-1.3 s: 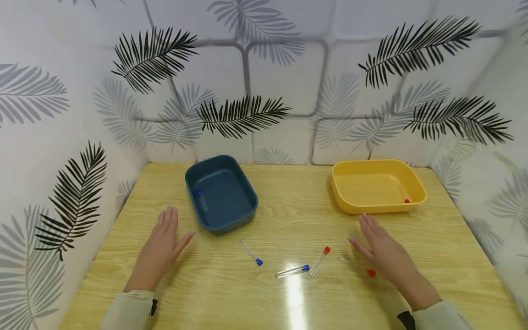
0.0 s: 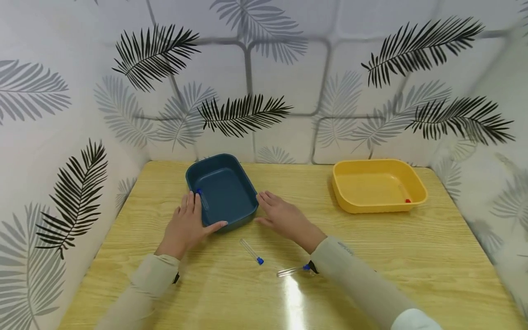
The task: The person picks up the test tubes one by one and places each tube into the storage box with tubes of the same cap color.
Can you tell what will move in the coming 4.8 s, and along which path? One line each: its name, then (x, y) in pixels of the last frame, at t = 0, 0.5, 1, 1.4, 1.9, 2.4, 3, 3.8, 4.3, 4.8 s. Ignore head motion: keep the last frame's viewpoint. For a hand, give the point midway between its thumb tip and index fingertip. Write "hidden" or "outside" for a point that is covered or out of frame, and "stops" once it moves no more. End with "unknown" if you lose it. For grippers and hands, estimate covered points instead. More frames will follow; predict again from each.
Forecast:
dark blue storage box: (222, 192) (221, 192) (225, 191) (232, 190) (241, 190) (253, 192) (262, 195) (268, 198) stops
right hand: (259, 205) (257, 207) (258, 208) (262, 207) (270, 211) (277, 215) (285, 223) (290, 228) (329, 211) (391, 197)

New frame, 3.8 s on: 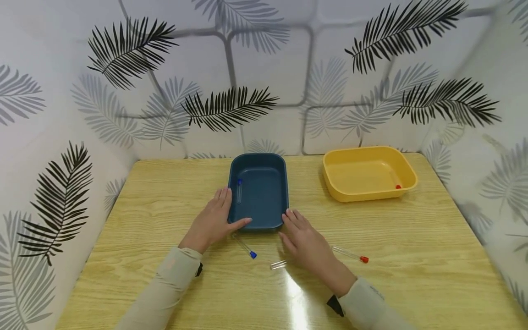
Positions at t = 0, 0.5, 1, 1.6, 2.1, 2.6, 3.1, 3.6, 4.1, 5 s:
yellow storage box: (370, 174) (370, 174) (370, 174) (370, 174) (368, 173) (360, 173) (350, 173) (341, 173) (331, 177) (327, 181)
left hand: (243, 201) (275, 194) unknown
right hand: (282, 220) (320, 201) (381, 184) (398, 183) (397, 189) (390, 180) (379, 174) (368, 169) (355, 161) (343, 157)

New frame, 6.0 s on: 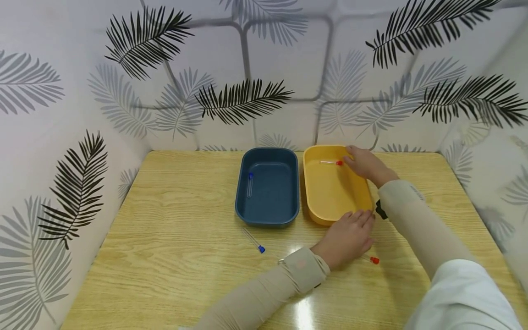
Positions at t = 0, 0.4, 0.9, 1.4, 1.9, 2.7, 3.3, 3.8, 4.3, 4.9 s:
test tube with red cap: (362, 255) (362, 255) (362, 255) (362, 255) (362, 255) (360, 253) (359, 251) (359, 251) (366, 245) (378, 218)
left hand: (366, 223) (365, 222) (356, 211) (314, 196) (317, 198) stops
right hand: (339, 154) (342, 154) (351, 150) (390, 173) (369, 226) (356, 246) (352, 246) (351, 246) (357, 241) (369, 215)

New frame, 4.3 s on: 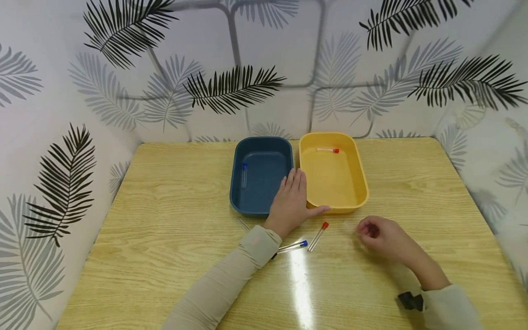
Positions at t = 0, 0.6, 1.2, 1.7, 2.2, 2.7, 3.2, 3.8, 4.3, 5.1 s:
test tube with red cap: (361, 232) (373, 204) (360, 174) (350, 157) (341, 150) (329, 159) (323, 170) (318, 176) (317, 176) (306, 177)
right hand: (352, 228) (364, 202) (353, 173) (343, 158) (335, 153) (325, 160) (320, 169) (316, 173) stops

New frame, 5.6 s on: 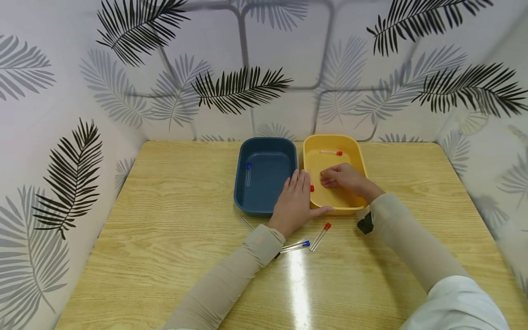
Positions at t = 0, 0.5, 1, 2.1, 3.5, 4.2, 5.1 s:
test tube with red cap: (321, 237) (321, 237) (321, 237) (321, 237) (321, 239) (328, 239) (339, 244)
right hand: (319, 172) (338, 161) (367, 188) (333, 232) (321, 233) (325, 233) (332, 236)

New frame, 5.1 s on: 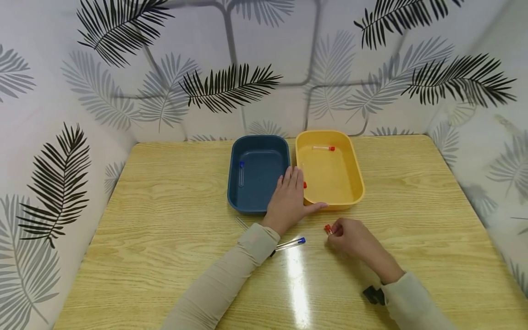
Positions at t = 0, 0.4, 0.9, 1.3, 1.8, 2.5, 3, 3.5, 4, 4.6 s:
test tube with red cap: (334, 239) (360, 234) (377, 221) (382, 204) (367, 194) (352, 181) (344, 175) (335, 172) (328, 173) (325, 175)
right hand: (327, 231) (348, 227) (365, 212) (370, 195) (356, 187) (343, 175) (335, 170) (327, 167) (322, 169) (319, 170)

